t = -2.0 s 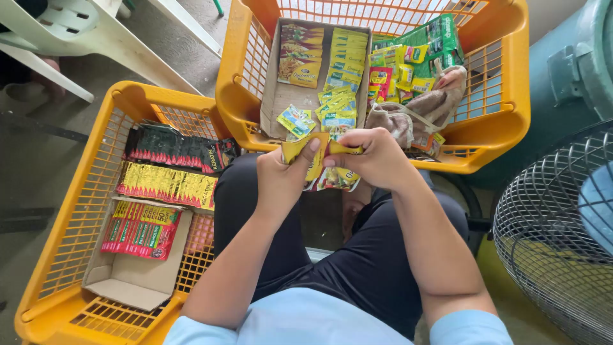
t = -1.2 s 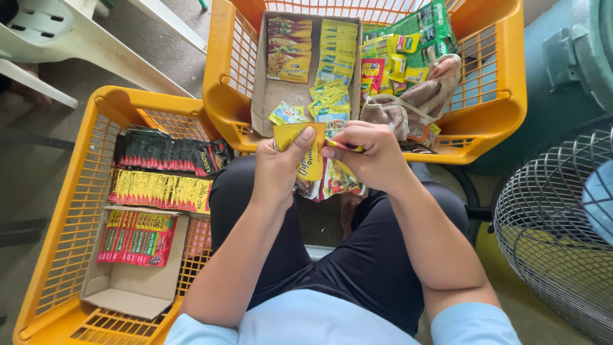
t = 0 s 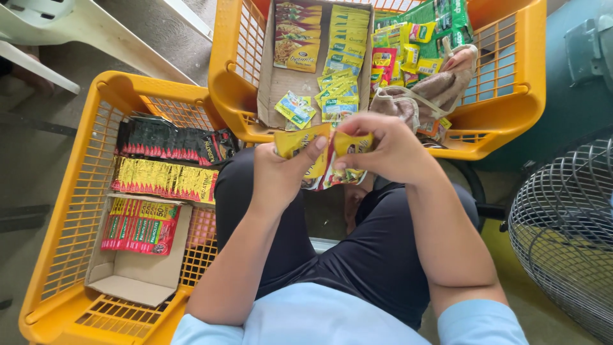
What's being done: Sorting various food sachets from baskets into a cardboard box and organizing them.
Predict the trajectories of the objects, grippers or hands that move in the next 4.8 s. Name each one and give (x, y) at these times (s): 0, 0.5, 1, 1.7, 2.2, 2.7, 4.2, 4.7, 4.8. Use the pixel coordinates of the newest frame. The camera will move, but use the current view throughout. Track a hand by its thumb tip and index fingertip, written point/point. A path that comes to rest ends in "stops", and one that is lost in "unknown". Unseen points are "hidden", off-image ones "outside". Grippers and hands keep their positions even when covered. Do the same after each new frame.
bunch of yellow oyster sauce sachets: (322, 153) (310, 136) (320, 141) (324, 153) (325, 156) (328, 154) (331, 161) (333, 159) (331, 154)
left hand: (321, 142)/(321, 137) (299, 128)/(300, 122) (315, 150)/(315, 145) (320, 148)/(319, 140) (318, 143)/(321, 131) (324, 157)/(322, 146) (332, 172)/(330, 152) (331, 164)/(332, 152) (329, 161)/(329, 155)
right hand: (337, 167)/(335, 139) (326, 156)/(325, 133) (336, 159)/(334, 137) (336, 156)/(341, 146) (338, 155)/(346, 144) (342, 159)/(343, 136) (347, 169)/(351, 143) (346, 171)/(345, 151) (343, 165)/(341, 147)

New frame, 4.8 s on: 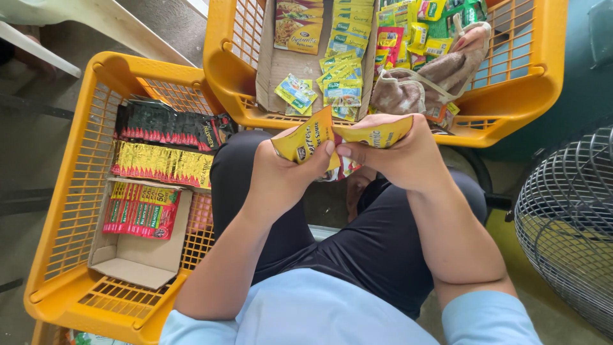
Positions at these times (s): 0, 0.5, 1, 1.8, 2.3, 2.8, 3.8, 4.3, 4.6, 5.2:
bunch of yellow oyster sauce sachets: (332, 140) (327, 140) (326, 133) (338, 128) (339, 133) (331, 135) (326, 128) (325, 129) (337, 134) (326, 129)
left hand: (330, 147)/(331, 142) (329, 143)/(331, 131) (323, 135)/(323, 118) (323, 135)/(318, 128) (328, 136)/(324, 128) (325, 133)/(323, 130) (320, 126)/(323, 112) (315, 130)/(314, 121) (323, 137)/(315, 134) (312, 122)/(319, 112)
right hand: (344, 152)/(343, 133) (341, 148)/(340, 135) (341, 138)/(344, 122) (338, 146)/(343, 111) (340, 144)/(345, 115) (340, 145)/(350, 131) (340, 143)/(351, 113) (338, 148)/(342, 112) (339, 163)/(339, 128) (332, 153)/(339, 120)

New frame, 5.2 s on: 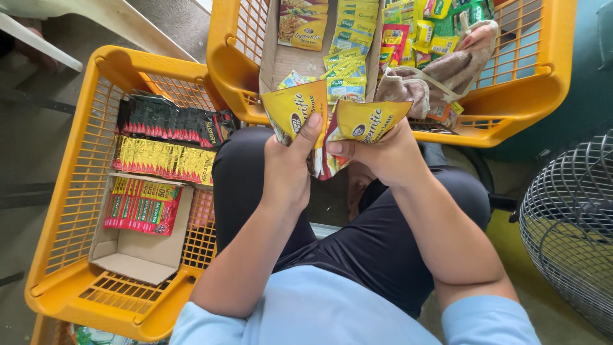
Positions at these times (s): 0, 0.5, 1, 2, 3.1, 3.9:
left hand: (314, 117)/(321, 108) (328, 134)/(327, 121) (323, 131)/(322, 116) (323, 128)/(319, 122) (317, 126)/(319, 114) (326, 134)/(321, 117)
right hand: (334, 149)/(341, 115) (342, 136)/(347, 112) (341, 136)/(350, 109) (338, 148)/(343, 118) (341, 148)/(344, 114) (340, 133)/(340, 119)

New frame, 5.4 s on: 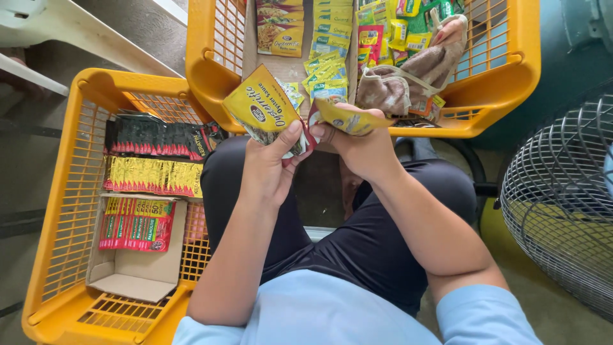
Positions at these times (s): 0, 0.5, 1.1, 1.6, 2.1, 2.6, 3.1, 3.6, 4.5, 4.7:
bunch of yellow oyster sauce sachets: (299, 115) (291, 117) (289, 117) (296, 115) (266, 136) (281, 124) (224, 118) (303, 106) (300, 109) (294, 111)
left hand: (295, 125)/(295, 116) (308, 140)/(302, 126) (301, 133)/(295, 119) (295, 130)/(289, 123) (278, 150)/(272, 142) (275, 140)/(273, 131) (260, 137)/(260, 131) (273, 115)/(279, 107) (299, 126)/(297, 107) (305, 135)/(296, 109)
right hand: (314, 131)/(315, 118) (322, 137)/(316, 120) (320, 135)/(318, 123) (308, 143)/(313, 110) (283, 152)/(285, 135) (293, 143)/(298, 119) (318, 110)/(318, 104) (311, 117)/(311, 103) (305, 114)/(307, 96) (299, 119)/(315, 93)

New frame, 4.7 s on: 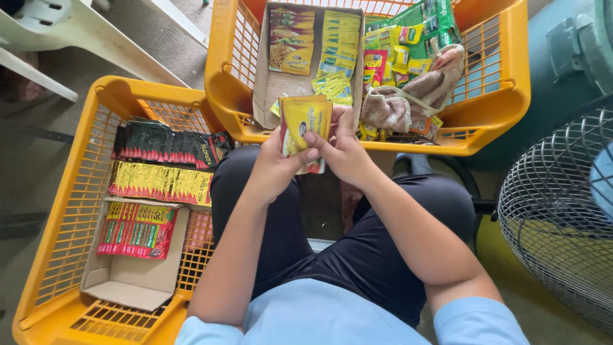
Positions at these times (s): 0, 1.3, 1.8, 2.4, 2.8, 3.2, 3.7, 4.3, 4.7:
bunch of yellow oyster sauce sachets: (306, 128) (307, 41) (298, 19) (212, 18) (230, 33) (234, 33) (251, 48) (253, 50) (247, 51)
blue and yellow Knorr sachets: (275, 108) (275, 108) (275, 108) (291, 92) (316, 58) (408, 15) (397, 33) stops
beige and brown cloth: (414, 96) (414, 96) (414, 96) (414, 96) (414, 96) (414, 96) (437, 81) (417, 52) (316, 11)
left hand: (315, 152)/(308, 126) (286, 34)/(281, 35) (296, 17)/(289, 6) (192, 18)/(188, 16) (213, 31)/(210, 30) (219, 27)/(215, 32) (243, 41)/(231, 37) (241, 40)/(232, 37) (236, 39)/(225, 38)
right hand: (310, 137)/(326, 112) (312, 57)/(313, 18) (315, 33)/outside (302, 120)/(302, 82) (323, 80)/(326, 60) (427, 38)/(433, 2) (396, 120)/(388, 99) (413, 13)/(393, 19) outside

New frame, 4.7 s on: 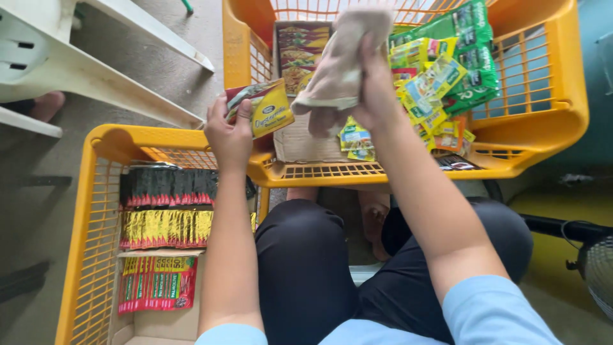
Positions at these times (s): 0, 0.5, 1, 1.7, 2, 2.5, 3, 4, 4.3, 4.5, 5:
beige and brown cloth: (341, 69) (287, 148) (291, 143) (308, 141) (321, 97) (340, 109) (307, 110) (302, 142) (323, 162) (306, 104) (293, 100)
right hand: (376, 34)/(342, 32) (301, 151)/(298, 129) (301, 126)/(298, 103) (321, 158)/(316, 149) (323, 111)/(314, 92) (343, 122)/(342, 108) (309, 120)/(300, 98) (311, 152)/(303, 132) (317, 160)/(318, 151) (316, 115)/(313, 99) (294, 115)/(294, 99)

